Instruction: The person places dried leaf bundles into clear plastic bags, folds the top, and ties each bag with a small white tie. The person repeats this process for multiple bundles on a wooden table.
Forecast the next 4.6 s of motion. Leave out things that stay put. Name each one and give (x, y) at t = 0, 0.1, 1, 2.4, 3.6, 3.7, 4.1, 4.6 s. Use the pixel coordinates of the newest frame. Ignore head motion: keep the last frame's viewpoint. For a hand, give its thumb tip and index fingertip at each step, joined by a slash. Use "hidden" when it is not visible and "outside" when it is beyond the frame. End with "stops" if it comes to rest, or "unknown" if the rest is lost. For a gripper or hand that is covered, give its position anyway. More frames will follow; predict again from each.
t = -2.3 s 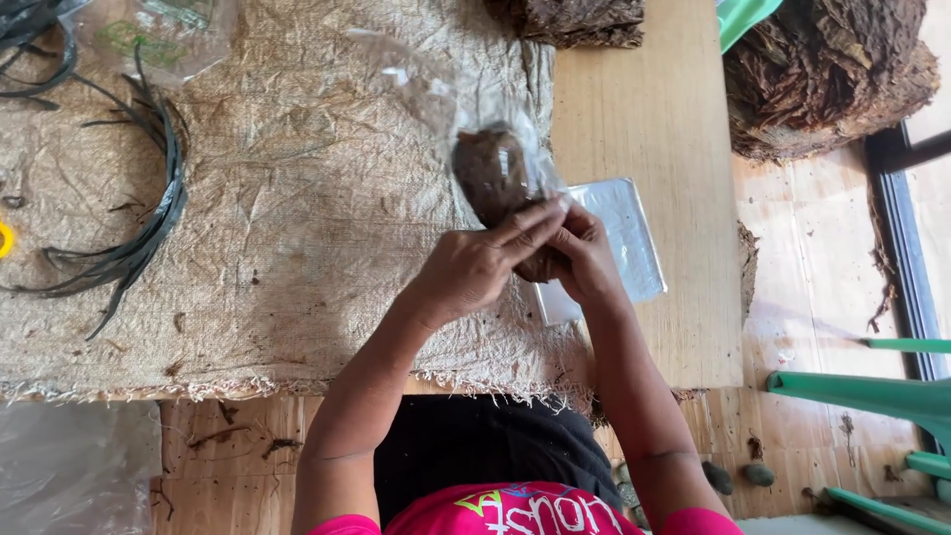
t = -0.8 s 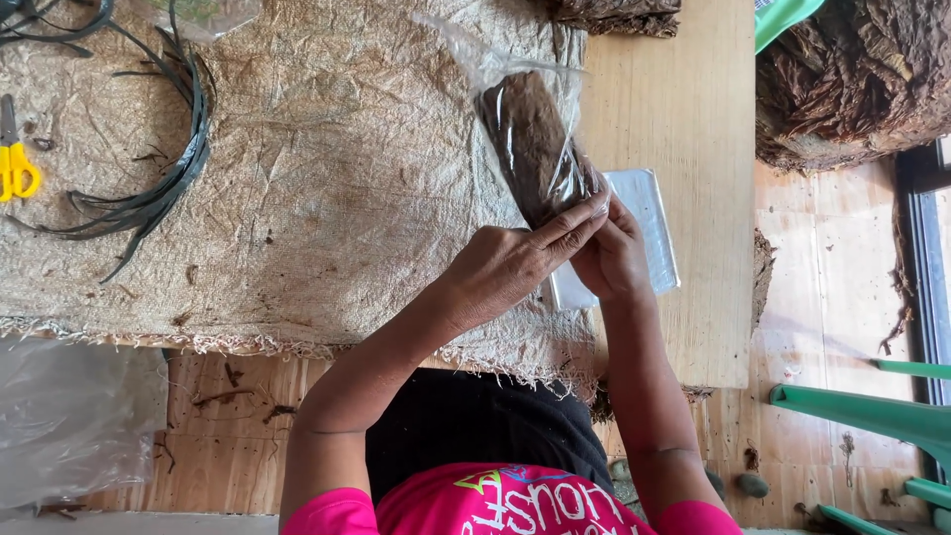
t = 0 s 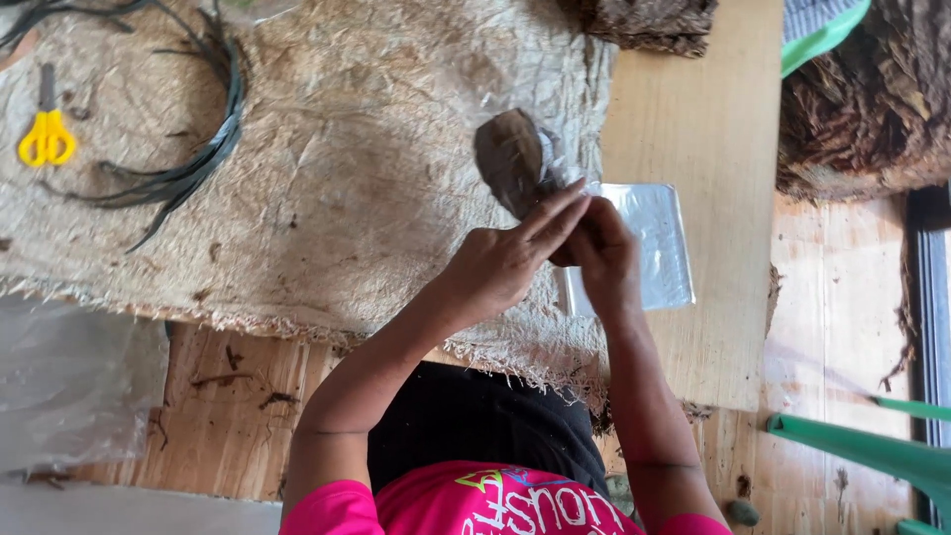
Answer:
dried brown leaf bundle: (523, 175) (540, 167) (520, 182) (506, 254) (528, 101) (511, 94) (473, 103) (429, 94)
clear plastic bag: (513, 141) (527, 138) (547, 180) (537, 283) (569, 145) (557, 140) (500, 126) (457, 103)
left hand: (538, 243)/(596, 203) (542, 254)/(603, 215) (587, 360)/(643, 350) (508, 258)/(435, 210) (536, 119)/(542, 95) (511, 106)/(517, 86) (465, 104)/(471, 88) (417, 95)/(420, 77)
right hand: (563, 224)/(565, 200) (584, 206)/(585, 183) (556, 227)/(552, 182) (531, 299)/(548, 268) (606, 234)/(679, 155) (614, 236)/(681, 162) (602, 199)/(719, 135) (666, 167)/(674, 163)

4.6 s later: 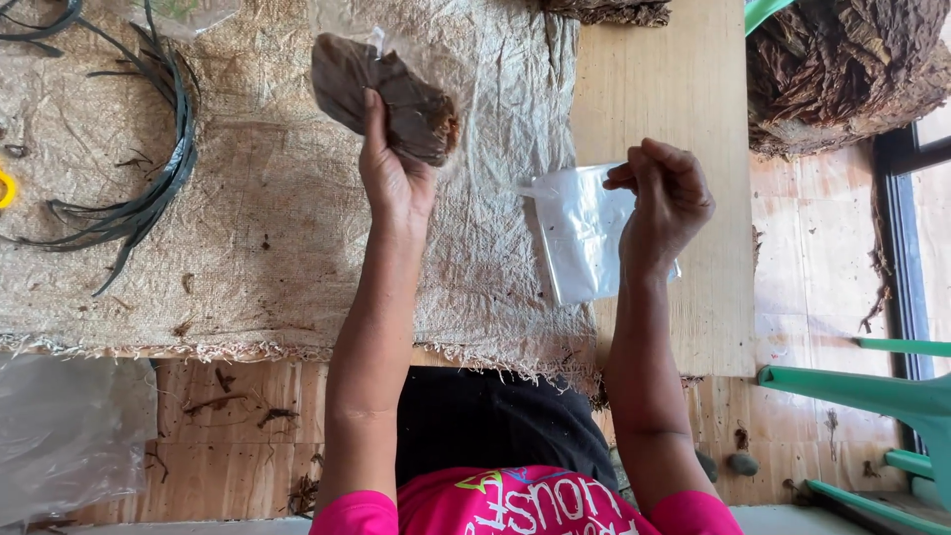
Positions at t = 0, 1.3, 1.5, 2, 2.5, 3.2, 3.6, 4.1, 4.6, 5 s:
dried brown leaf bundle: (386, 98) (370, 103) (369, 105) (518, 144) (604, 325) (524, 358) (524, 366) (524, 390) (526, 398) (506, 421)
clear plastic bag: (416, 104) (420, 116) (411, 116) (542, 147) (625, 276) (524, 330) (529, 335) (526, 367) (532, 376) (503, 416)
left hand: (373, 102)/(375, 80) (351, 96)/(368, 77) (349, 100)/(371, 84) (511, 144)/(526, 134) (502, 305)/(472, 165) (562, 275)/(567, 267) (557, 277)/(574, 275) (569, 333)/(581, 321) (587, 336)/(572, 376) (569, 363)/(545, 401)
right hand: (637, 151)/(644, 148) (524, 199)/(528, 198) (566, 176)/(581, 142) (641, 192)/(645, 119) (709, 220)/(618, 186) (537, 207)/(538, 190) (561, 260)/(539, 228) (532, 264)/(534, 239) (561, 311)/(537, 253) (614, 285)/(620, 267)

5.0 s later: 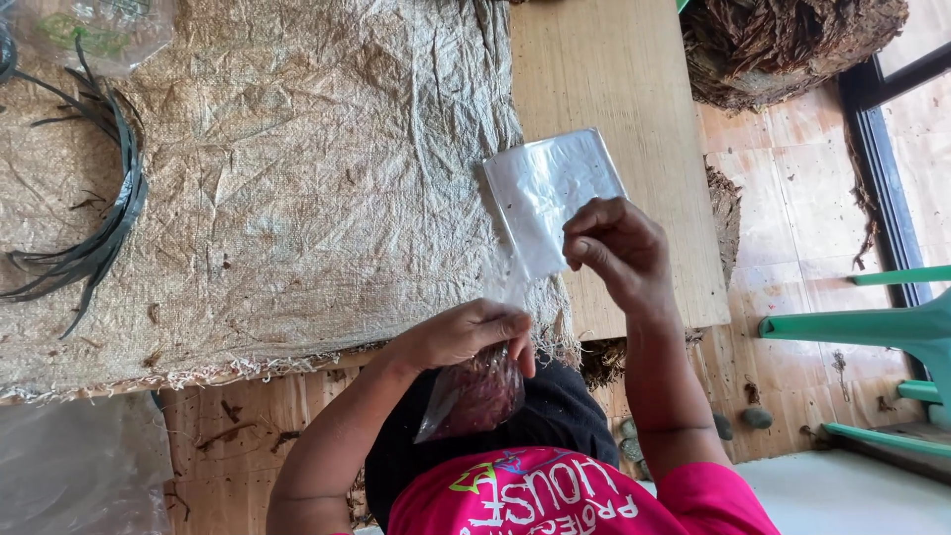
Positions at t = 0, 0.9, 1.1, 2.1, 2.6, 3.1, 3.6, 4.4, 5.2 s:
dried brown leaf bundle: (480, 391) hidden hidden hidden (523, 99) (511, 399) (510, 344) (508, 325) (476, 331)
clear plastic bag: (477, 386) (510, 424) (513, 411) (527, 381) (521, 110) (517, 391) (507, 345) (511, 324) (476, 332)
left hand: (534, 325)/(517, 367) (523, 454)/(486, 455) (526, 443)/(481, 445) (486, 394)/(491, 399) (495, 243)/(483, 240) (530, 372)/(525, 361) (507, 269)/(505, 260) (492, 248)/(491, 245) (481, 239)/(475, 229)
right hand: (568, 244)/(572, 226) (535, 434)/(554, 416) (544, 416)/(563, 397) (560, 369)/(547, 356) (494, 254)/(500, 259) (535, 384)/(533, 386) (514, 253)/(494, 259) (492, 248)/(496, 247) (490, 234)/(489, 228)

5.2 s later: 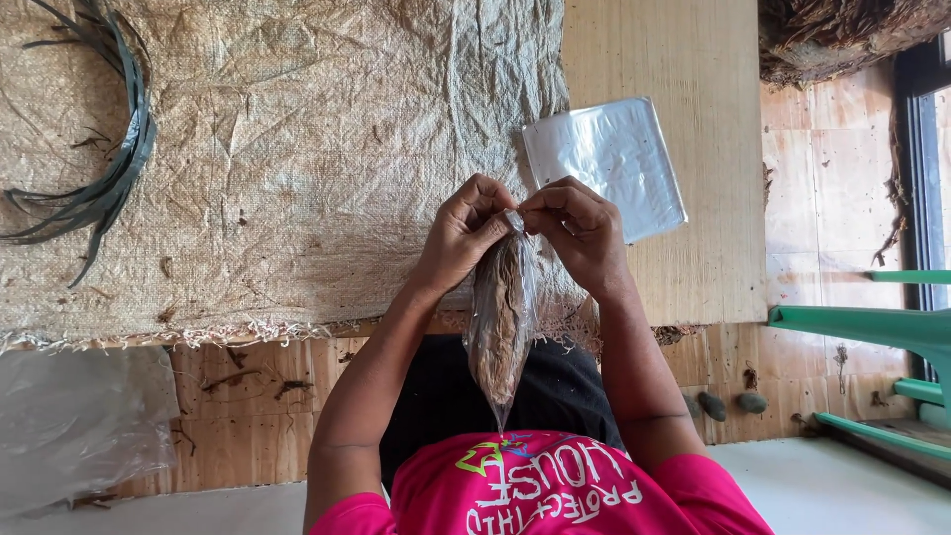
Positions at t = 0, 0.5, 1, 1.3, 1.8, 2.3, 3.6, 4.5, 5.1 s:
dried brown leaf bundle: (502, 315) (507, 318) (516, 313) (520, 295) (521, 283) (525, 277) (530, 301) (524, 300) (483, 209)
clear plastic bag: (502, 317) (507, 321) (516, 316) (521, 298) (522, 289) (526, 283) (530, 301) (527, 300) (482, 217)
left hand: (516, 216)/(510, 206) (530, 212)/(526, 202) (521, 213)/(518, 204) (510, 202)/(516, 176) (488, 187)/(476, 190) (492, 198)/(470, 149) (515, 212)/(510, 181) (507, 208)/(507, 198) (370, 119)/(361, 106)
right hand: (526, 213)/(526, 206) (530, 206)/(531, 204) (539, 192)/(537, 192) (516, 272)/(550, 181) (529, 280)/(529, 209) (532, 270)/(532, 209) (519, 197)/(517, 186) (514, 194)/(515, 167) (566, 259)/(558, 175)

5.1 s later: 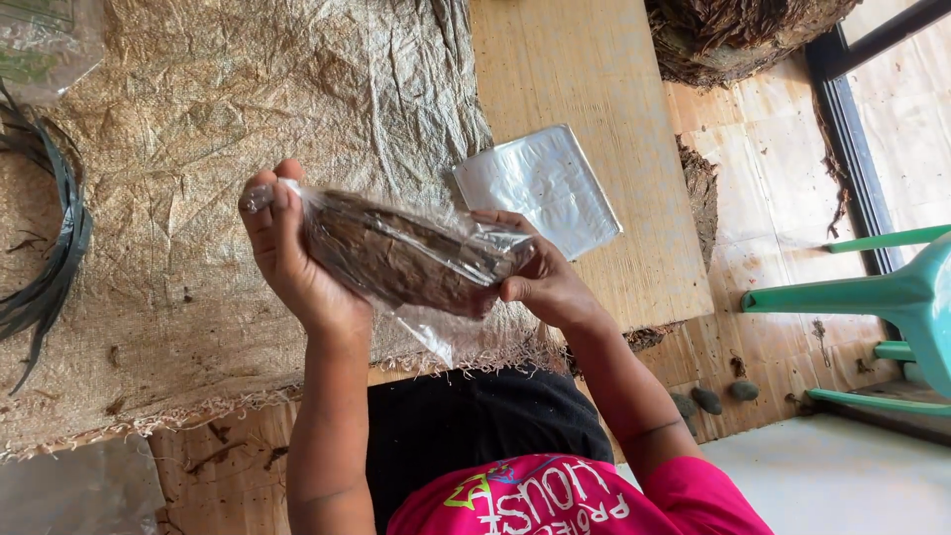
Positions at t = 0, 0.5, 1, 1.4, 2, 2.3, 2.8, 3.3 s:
dried brown leaf bundle: (409, 256) (425, 171) (439, 174) (437, 162) (444, 187) (448, 193) (443, 199) (423, 190)
clear plastic bag: (409, 263) (426, 177) (440, 180) (438, 168) (447, 192) (451, 197) (448, 202) (450, 184)
left hand: (281, 191)/(272, 181) (312, 121)/(303, 130) (299, 124)/(286, 113) (389, 164)/(341, 104) (398, 186)/(375, 130) (396, 197)/(386, 147) (389, 192)/(385, 153) (376, 179)/(369, 136)
right hand: (496, 289)/(482, 211) (499, 188)/(504, 169) (492, 203)/(507, 163) (476, 214)/(511, 147) (533, 171)/(533, 177) (538, 172)/(539, 171) (556, 167)/(563, 160) (576, 168)/(569, 128)

